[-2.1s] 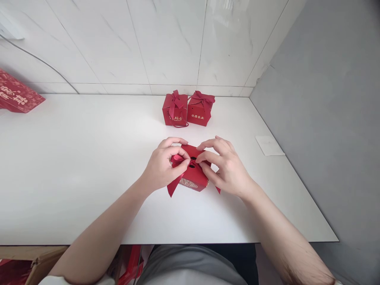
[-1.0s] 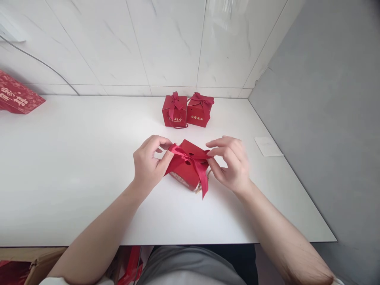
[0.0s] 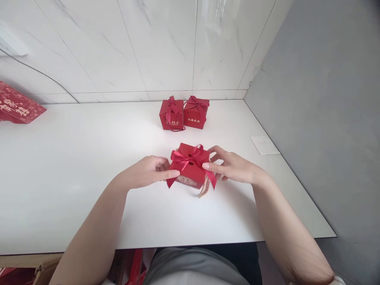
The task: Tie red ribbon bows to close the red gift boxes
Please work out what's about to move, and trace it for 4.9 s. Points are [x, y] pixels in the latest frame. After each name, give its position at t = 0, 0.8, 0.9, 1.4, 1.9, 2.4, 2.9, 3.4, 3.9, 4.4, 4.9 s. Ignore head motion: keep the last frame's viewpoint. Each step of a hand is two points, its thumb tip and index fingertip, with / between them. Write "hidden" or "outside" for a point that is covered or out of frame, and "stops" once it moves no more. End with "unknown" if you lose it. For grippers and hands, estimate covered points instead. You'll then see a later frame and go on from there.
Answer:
red gift box with gold cord handle: [190, 166] [190, 147] [189, 147] [187, 165] [191, 165] [191, 165] [187, 168] [187, 168] [183, 168] [185, 172] [183, 176]
red satin ribbon: [191, 159] [191, 146] [189, 146] [190, 157] [191, 157] [190, 158] [187, 161] [186, 161] [183, 162] [186, 166] [184, 165]
left hand: [176, 172]/[172, 176] [180, 155]/[177, 136] [178, 153]/[176, 136] [159, 155]/[166, 146] [138, 152]/[139, 149] [178, 159]/[179, 161] [173, 155]/[159, 170] [162, 165]/[170, 170] [169, 161]/[165, 173] [163, 168]/[160, 181] [164, 169]/[169, 172]
right hand: [205, 165]/[204, 160] [197, 156]/[198, 138] [198, 155]/[198, 138] [222, 150]/[214, 137] [237, 144]/[233, 148] [203, 155]/[213, 159] [207, 153]/[211, 164] [206, 147]/[203, 165] [199, 163]/[203, 171] [208, 159]/[214, 169] [203, 158]/[210, 168]

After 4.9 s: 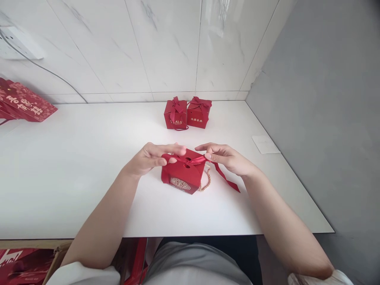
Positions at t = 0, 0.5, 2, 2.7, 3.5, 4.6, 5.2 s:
red satin ribbon: [187, 161] [188, 157] [193, 160] [188, 167] [185, 172] [184, 169] [181, 165]
left hand: [169, 162]/[173, 166] [185, 155]/[185, 161] [192, 164]/[182, 168] [186, 164]/[178, 166] unknown
right hand: [205, 154]/[212, 163] [206, 156]/[208, 164] [202, 155]/[201, 162] [183, 159]/[179, 164] [178, 163]/[178, 164] [193, 159]/[185, 165] [193, 154]/[191, 154]

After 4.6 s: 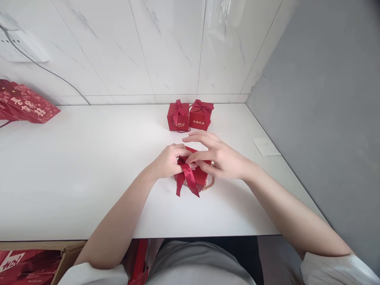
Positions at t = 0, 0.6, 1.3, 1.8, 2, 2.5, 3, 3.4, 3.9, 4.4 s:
red satin ribbon: [187, 170] [184, 166] [182, 166] [181, 168] [180, 170] [181, 169] [180, 168] [184, 167] [192, 165] [193, 165]
left hand: [195, 166]/[191, 169] [194, 166]/[192, 166] [191, 167]/[193, 164] [191, 167]/[189, 167] [186, 167]/[184, 168] [185, 166]/[184, 166] [191, 168]/[187, 169] stops
right hand: [198, 161]/[190, 166] [198, 156]/[195, 156] [195, 165]/[194, 167] [189, 163]/[188, 155] [184, 160]/[187, 159] [186, 158]/[184, 157] [190, 161]/[188, 164] [198, 162]/[190, 163] [212, 167]/[221, 174] [218, 197]/[238, 190]

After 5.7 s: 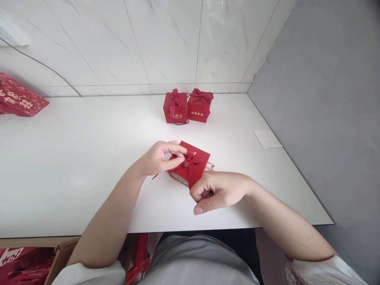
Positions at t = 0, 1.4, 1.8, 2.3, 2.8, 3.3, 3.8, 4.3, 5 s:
left hand: [184, 159]/[192, 160] [181, 158]/[190, 152] [181, 157]/[190, 159] [182, 159]/[193, 154] [183, 153]/[192, 151] [177, 149]/[190, 152] [182, 163]/[190, 158] [178, 158]/[190, 159] [179, 161]/[194, 158]
right hand: [198, 216]/[217, 200] [197, 171]/[200, 173] [193, 167]/[189, 169] [189, 159]/[186, 161] [197, 163]/[199, 168] [199, 165]/[201, 170] [194, 163]/[194, 159] [194, 165]/[190, 170] [193, 165]/[190, 169]

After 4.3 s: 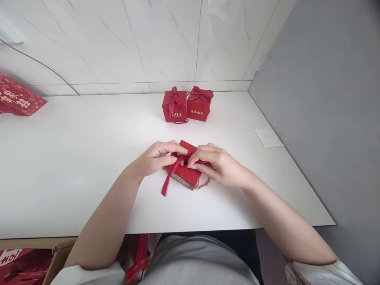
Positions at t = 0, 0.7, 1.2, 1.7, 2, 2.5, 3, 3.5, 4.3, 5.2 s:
red satin ribbon: [183, 159] [184, 164] [186, 164] [187, 163] [188, 165] [192, 161] [191, 161] [188, 161] [190, 156] [189, 165]
left hand: [177, 158]/[189, 159] [178, 162]/[193, 158] [184, 154]/[191, 157] [181, 153]/[193, 155] [182, 155]/[194, 157] [183, 153]/[192, 156] [181, 153]/[192, 156] [182, 153]/[190, 155] [189, 162]/[189, 152] [178, 162]/[164, 165]
right hand: [194, 165]/[189, 170] [193, 165]/[189, 170] [197, 172]/[194, 178] [197, 172]/[196, 178] [194, 173]/[186, 172] [203, 175]/[199, 184] [199, 177]/[197, 184] [202, 183]/[194, 175] [205, 149]/[204, 151] [203, 183]/[205, 175]

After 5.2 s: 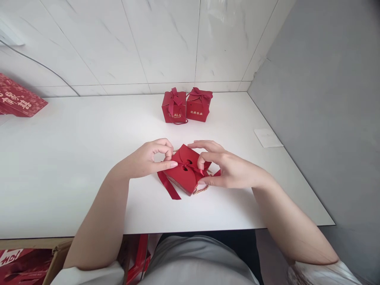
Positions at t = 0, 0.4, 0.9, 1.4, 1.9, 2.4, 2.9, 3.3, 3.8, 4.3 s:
red gift box with gold cord handle: [186, 169] [189, 165] [187, 160] [189, 162] [187, 162] [188, 163] [193, 164] stops
red satin ribbon: [188, 165] [190, 156] [188, 154] [189, 154] [187, 155] [189, 155] [190, 155] [188, 155] [193, 153] [194, 155]
left hand: [177, 163]/[163, 166] [177, 149]/[160, 158] [174, 150]/[159, 162] [176, 151]/[163, 160] [177, 147]/[165, 161] [181, 150]/[172, 162] [184, 153]/[170, 164] [186, 152]/[173, 163] [182, 151]/[170, 161] [181, 152]/[171, 162]
right hand: [202, 183]/[204, 176] [227, 146]/[223, 155] [227, 142]/[224, 147] [216, 152]/[231, 151] [231, 158]/[229, 168] [204, 156]/[208, 164] [194, 154]/[197, 149] [196, 156]/[196, 159] [202, 152]/[200, 153] [212, 154]/[218, 162]

